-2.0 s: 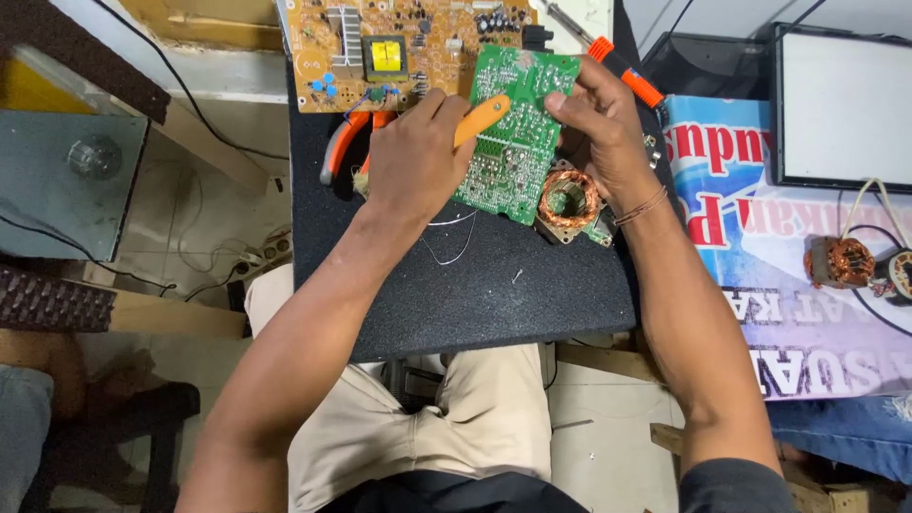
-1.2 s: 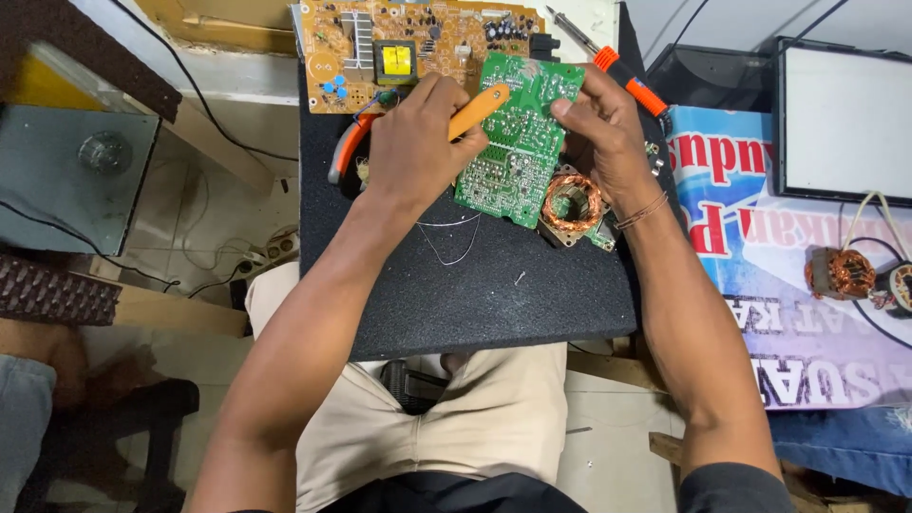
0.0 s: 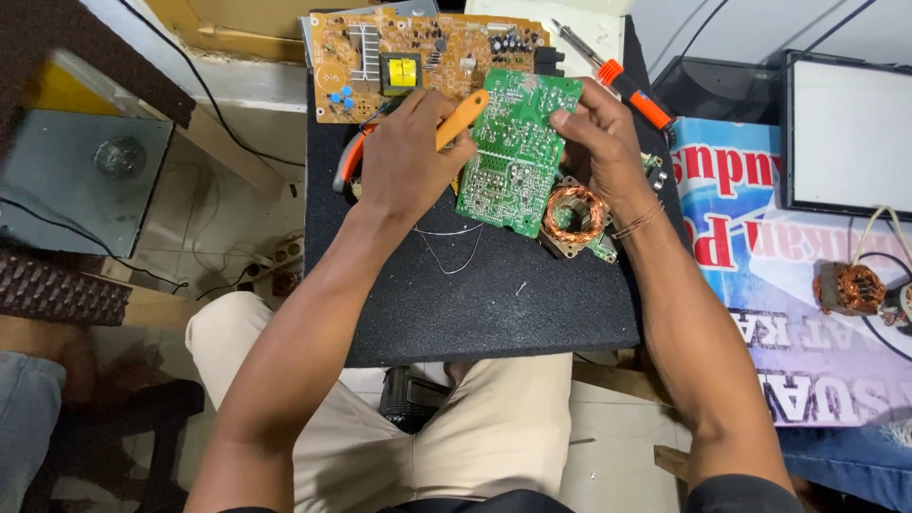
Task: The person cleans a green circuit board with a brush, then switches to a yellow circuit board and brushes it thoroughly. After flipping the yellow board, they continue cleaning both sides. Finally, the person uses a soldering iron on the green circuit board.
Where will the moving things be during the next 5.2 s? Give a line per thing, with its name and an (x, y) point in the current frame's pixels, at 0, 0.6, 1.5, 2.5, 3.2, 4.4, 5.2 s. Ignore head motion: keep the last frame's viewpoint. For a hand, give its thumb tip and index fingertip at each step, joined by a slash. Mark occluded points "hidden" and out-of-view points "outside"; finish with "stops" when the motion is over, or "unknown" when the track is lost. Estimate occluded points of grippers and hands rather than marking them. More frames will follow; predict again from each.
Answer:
orange-handled paintbrush: (430, 151) (427, 155) (438, 155) (440, 176) (417, 161) (426, 159) (424, 152)
left hand: (463, 132)/(455, 125) (463, 137)/(463, 122) (478, 135)/(480, 116) (501, 148)/(505, 152) (466, 135)/(459, 150) (472, 126)/(462, 141) (467, 120)/(458, 134)
right hand: (553, 120)/(588, 125) (549, 117)/(550, 110) (551, 116)/(572, 124) (551, 117)/(574, 126) (546, 117)/(544, 94) stops

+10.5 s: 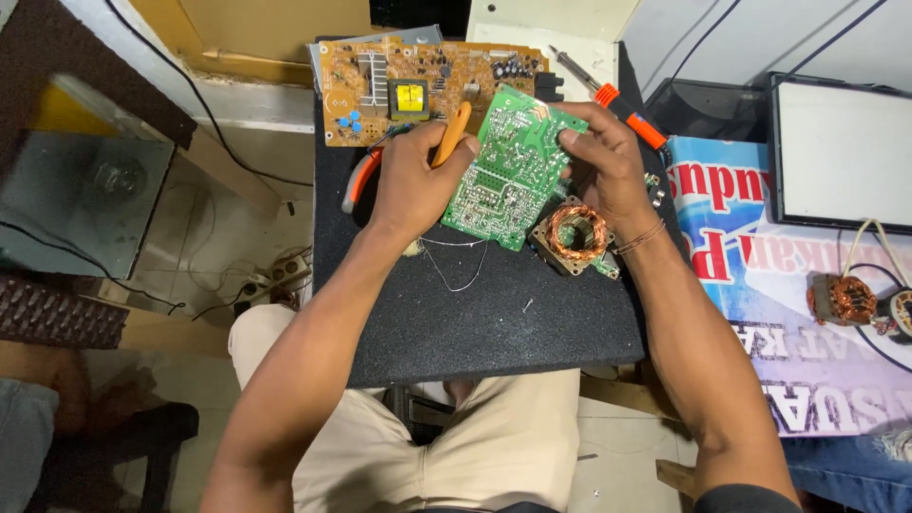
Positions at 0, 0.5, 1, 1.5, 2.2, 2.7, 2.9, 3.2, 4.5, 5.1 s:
small circuit board, green on one side and yellow on the other: (514, 167) (532, 139) (530, 149) (528, 146) (534, 139) (538, 138) (542, 143) (539, 138) (539, 150) (533, 150)
orange-handled paintbrush: (435, 178) (439, 178) (444, 185) (443, 187) (450, 178) (461, 190) (469, 198) (462, 188) (454, 184) (451, 187)
left hand: (477, 139)/(466, 164) (485, 148)/(473, 157) (509, 178)/(466, 163) (507, 187)/(468, 156) (513, 175)/(468, 169) (519, 178)/(494, 164) (523, 181)/(508, 162) (520, 175)/(499, 157) (507, 158)/(489, 156) (504, 156)/(486, 160)
right hand: (561, 134)/(553, 109) (586, 118)/(585, 83) (581, 120)/(575, 90) (576, 122)/(577, 89) (594, 108)/(602, 78) (548, 162)/(550, 147) (532, 164)/(546, 164) (559, 141)/(556, 152) (546, 144)/(541, 136) (543, 145)/(539, 139)

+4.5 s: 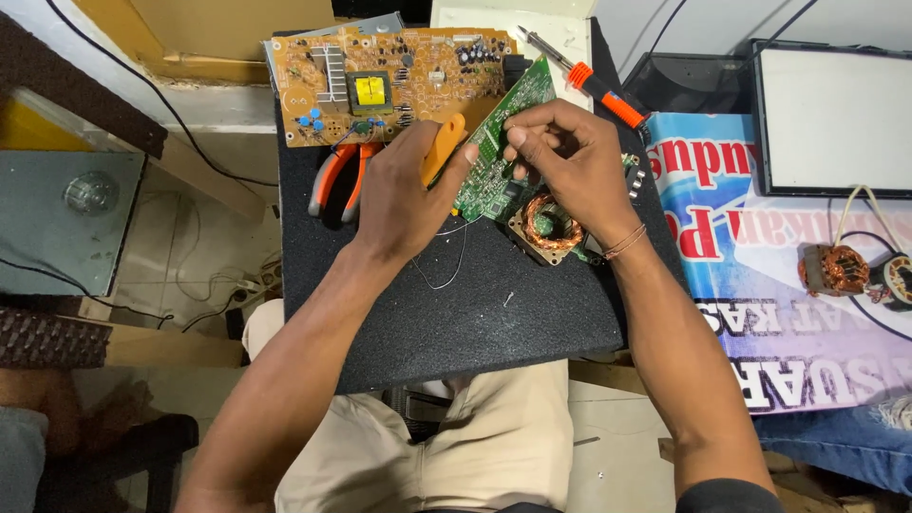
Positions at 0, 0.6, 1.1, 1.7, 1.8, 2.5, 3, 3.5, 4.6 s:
small circuit board, green on one side and yellow on the other: (504, 138) (498, 138) (492, 121) (505, 127) (511, 132) (524, 110) stops
orange-handled paintbrush: (419, 180) (416, 183) (436, 202) (454, 227) (423, 197) (458, 164) (445, 170) (450, 175) (495, 181)
left hand: (471, 149)/(454, 148) (468, 147)/(451, 153) (493, 175)/(471, 177) (529, 221)/(511, 192) (454, 198)/(463, 151) (494, 167)/(476, 145) (467, 152)/(454, 166) (467, 157)/(452, 180) (513, 191)/(508, 172)
right hand: (510, 131)/(505, 123) (508, 133)/(503, 127) (521, 142)/(513, 107) (534, 131)/(535, 88) (538, 126)/(542, 86) (551, 107)/(561, 78) (553, 105)/(559, 77) (549, 109)/(555, 84) (566, 96)/(557, 125)

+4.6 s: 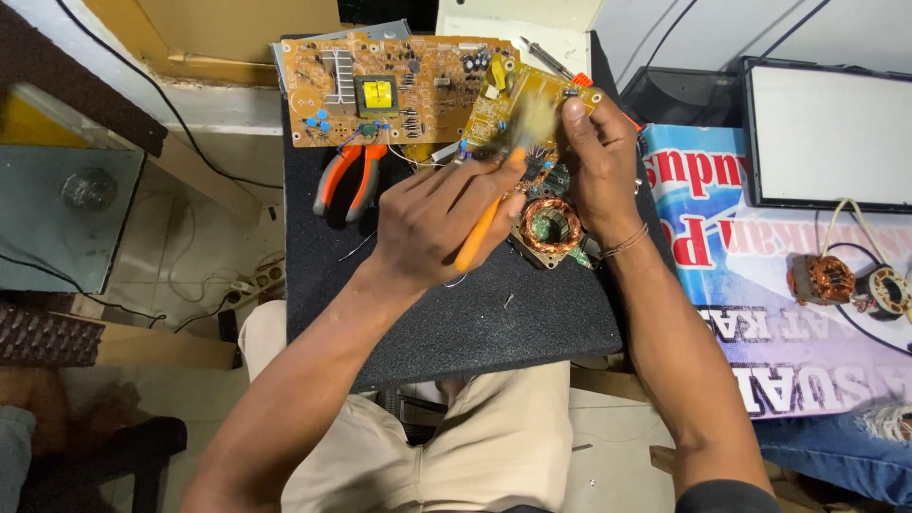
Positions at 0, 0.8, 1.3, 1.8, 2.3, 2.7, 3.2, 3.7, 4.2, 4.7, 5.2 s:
small circuit board, green on one side and yellow on the other: (527, 123) (517, 126) (512, 126) (514, 124) (516, 126) (513, 140) (535, 116) (539, 116) (541, 112) stops
orange-handled paintbrush: (503, 182) (500, 185) (512, 193) (527, 171) (512, 188) (466, 168) (462, 178) (471, 167) (472, 176) (471, 188) (490, 187)
left hand: (521, 192)/(516, 174) (514, 194)/(514, 178) (526, 200)/(521, 192) (542, 202)/(541, 163) (522, 196)/(524, 185) (471, 154)/(470, 173) (478, 160)/(459, 186) (475, 159)/(470, 170) (492, 163)/(484, 165) (496, 167)/(475, 193) (504, 173)/(493, 187)
right hand: (572, 104)/(561, 132) (580, 101)/(564, 138) (599, 91)/(574, 142) (609, 96)/(556, 102) (607, 91)/(548, 108) (550, 114)/(547, 126) (585, 94)/(580, 99) (590, 93)/(584, 110) (597, 89)/(592, 95) (607, 89)/(625, 77) (607, 86)/(602, 73)

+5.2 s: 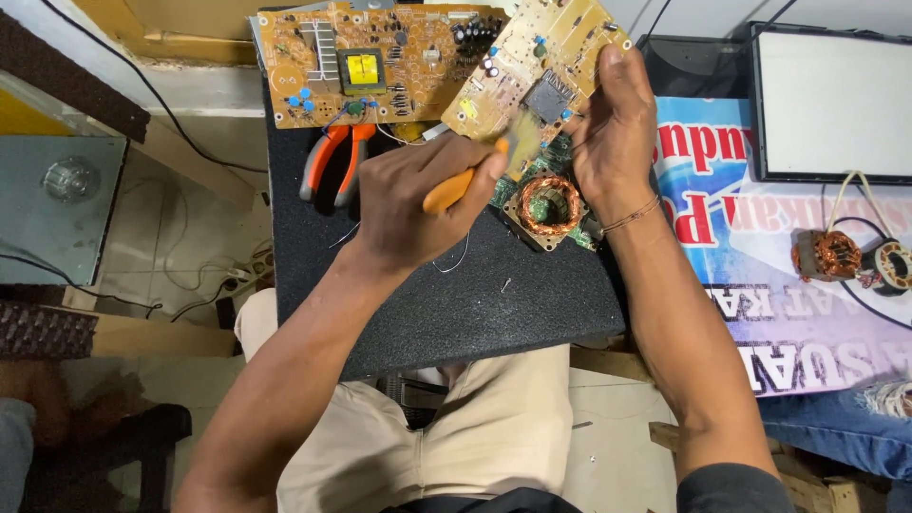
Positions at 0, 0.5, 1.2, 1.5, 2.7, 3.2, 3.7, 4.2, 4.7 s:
small circuit board, green on one side and yellow on the other: (536, 78) (535, 83) (543, 96) (526, 106) (481, 47) (490, 52) (484, 48) (514, 63) (528, 53)
orange-handled paintbrush: (482, 167) (461, 184) (431, 180) (441, 186) (412, 156) (412, 157) (402, 153) (380, 125) (426, 135)
left hand: (496, 152)/(486, 167) (470, 155)/(452, 194) (460, 117)/(473, 124) (499, 149)/(461, 159) (439, 110)/(428, 92) (446, 106)/(429, 90) (416, 87)/(419, 80) (373, 101)/(418, 87) (457, 103)/(448, 106)
right hand: (606, 55)/(601, 40) (611, 55)/(628, 44) (612, 57)/(604, 44) (587, 60)/(584, 68) (523, 123)/(505, 114) (546, 85)/(509, 86) (502, 58)/(524, 103) (539, 49)/(527, 103) (554, 63)/(542, 117)

